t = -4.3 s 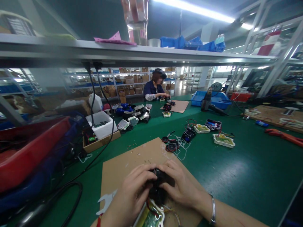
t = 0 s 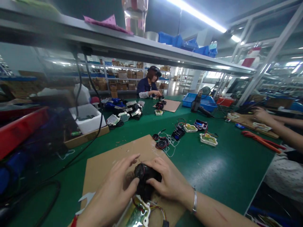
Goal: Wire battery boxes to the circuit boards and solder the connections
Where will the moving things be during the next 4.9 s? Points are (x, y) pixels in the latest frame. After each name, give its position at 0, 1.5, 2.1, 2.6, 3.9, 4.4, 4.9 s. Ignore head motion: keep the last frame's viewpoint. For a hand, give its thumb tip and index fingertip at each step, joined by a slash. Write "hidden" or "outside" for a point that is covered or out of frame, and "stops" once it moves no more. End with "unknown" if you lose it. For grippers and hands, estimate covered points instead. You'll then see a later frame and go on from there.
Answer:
black battery box with wires: (147, 180) (148, 174) (147, 178) (151, 178) (140, 169) stops
flat silver wrench: (88, 200) (113, 208) (115, 202) (117, 177) (99, 180) stops
left hand: (137, 175)/(140, 158) (118, 207)/(111, 223) (106, 217)/(111, 220) (102, 183)/(114, 179) (123, 173)/(136, 160) (106, 197)/(112, 181) (105, 197)/(114, 184)
right hand: (148, 182)/(142, 166) (157, 173)/(144, 166) (153, 177)/(141, 170) (150, 180)/(145, 166) (159, 167)/(148, 155) (175, 142)/(171, 141) (164, 142)/(168, 147)

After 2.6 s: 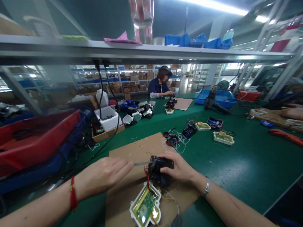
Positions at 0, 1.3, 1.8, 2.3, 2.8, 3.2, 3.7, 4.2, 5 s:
black battery box with wires: (161, 169) (152, 162) stops
green circuit board in white housing: (146, 206) (146, 206) (146, 206) (146, 206) (146, 206) (146, 206) (146, 206) (146, 206) (157, 199)
flat silver wrench: (133, 165) (119, 169) stops
thin white rubber gasket: hidden hidden hidden (178, 146) (177, 140) (170, 174) outside outside (156, 204)
left hand: (122, 167)/(130, 166) (138, 163)/(148, 154) (125, 181)/(129, 169) (124, 180)/(131, 171) (126, 171)/(132, 165) (164, 166)/(165, 168) outside/(145, 201) (130, 214)/(139, 202) (147, 202)/(144, 196)
right hand: (160, 171)/(156, 159) (169, 161)/(159, 150) (184, 139)/(180, 138) (174, 140)/(179, 144) (175, 129)/(178, 133) (156, 177)/(154, 180) outside (164, 217)/(161, 216) (175, 204)/(177, 207)

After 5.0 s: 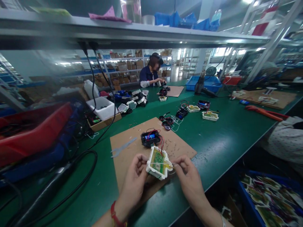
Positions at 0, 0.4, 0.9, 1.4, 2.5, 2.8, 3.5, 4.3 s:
green circuit board in white housing: (159, 163) (165, 164) (166, 168) (161, 180) (146, 170) stops
thin white rubber gasket: (159, 164) (165, 163) (166, 163) (167, 162) (153, 142) (152, 135) (151, 133) (154, 135)
left hand: (151, 162)/(148, 160) (153, 165)/(161, 160) (157, 159)/(160, 161) (159, 160)/(162, 163) (149, 145)/(150, 147) (148, 135)/(146, 134) (151, 131)/(153, 136) (150, 138)/(148, 137)
right hand: (173, 162)/(174, 165) (177, 152)/(178, 153) (176, 157)/(171, 154) (176, 160)/(176, 161) (159, 141)/(161, 141) (157, 134)/(158, 134) (154, 132)/(156, 133) (158, 131)/(160, 131)

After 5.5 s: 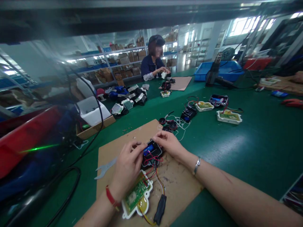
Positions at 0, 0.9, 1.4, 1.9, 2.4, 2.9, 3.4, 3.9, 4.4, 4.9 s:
thin white rubber gasket: (152, 151) (151, 152) (147, 154) stops
left hand: (141, 151)/(148, 146) (139, 151)/(149, 144) (127, 173)/(137, 164) (135, 177)/(144, 169) (136, 181)/(150, 169) (137, 179)/(153, 169) (140, 174)/(153, 166) (141, 174)/(152, 166) (138, 174)/(153, 166) (136, 174)/(153, 166)
right hand: (153, 138)/(154, 140) (152, 140)/(154, 141) (152, 140)/(153, 141) (152, 141)/(154, 142) (153, 141)/(154, 142) (155, 142)/(155, 142) (154, 142)/(155, 142) (159, 160)/(154, 144) (154, 146)/(154, 144) (158, 154)/(154, 144)

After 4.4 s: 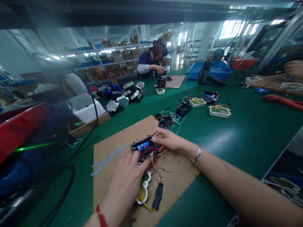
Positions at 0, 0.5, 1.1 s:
right hand: (151, 140)/(151, 138) (156, 147)/(151, 138) (150, 137)/(152, 139)

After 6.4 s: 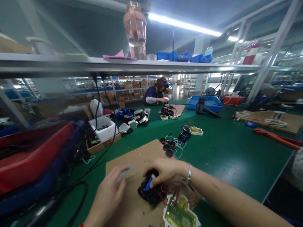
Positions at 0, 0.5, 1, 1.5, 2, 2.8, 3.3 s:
black battery box with wires: (151, 188) (156, 185) (156, 181) (157, 177) (153, 182) (157, 179) (160, 185)
round black cap: (167, 147) (167, 144) (158, 153) (142, 170) (145, 172) (147, 175) (152, 175)
left hand: (125, 176)/(130, 168) (167, 149)/(169, 146) (155, 142)/(159, 141) (143, 177)/(139, 180) (147, 180)/(147, 169) (149, 182)/(150, 173) (150, 189)/(152, 177)
right hand: (151, 188)/(144, 178) (156, 188)/(157, 182) unknown

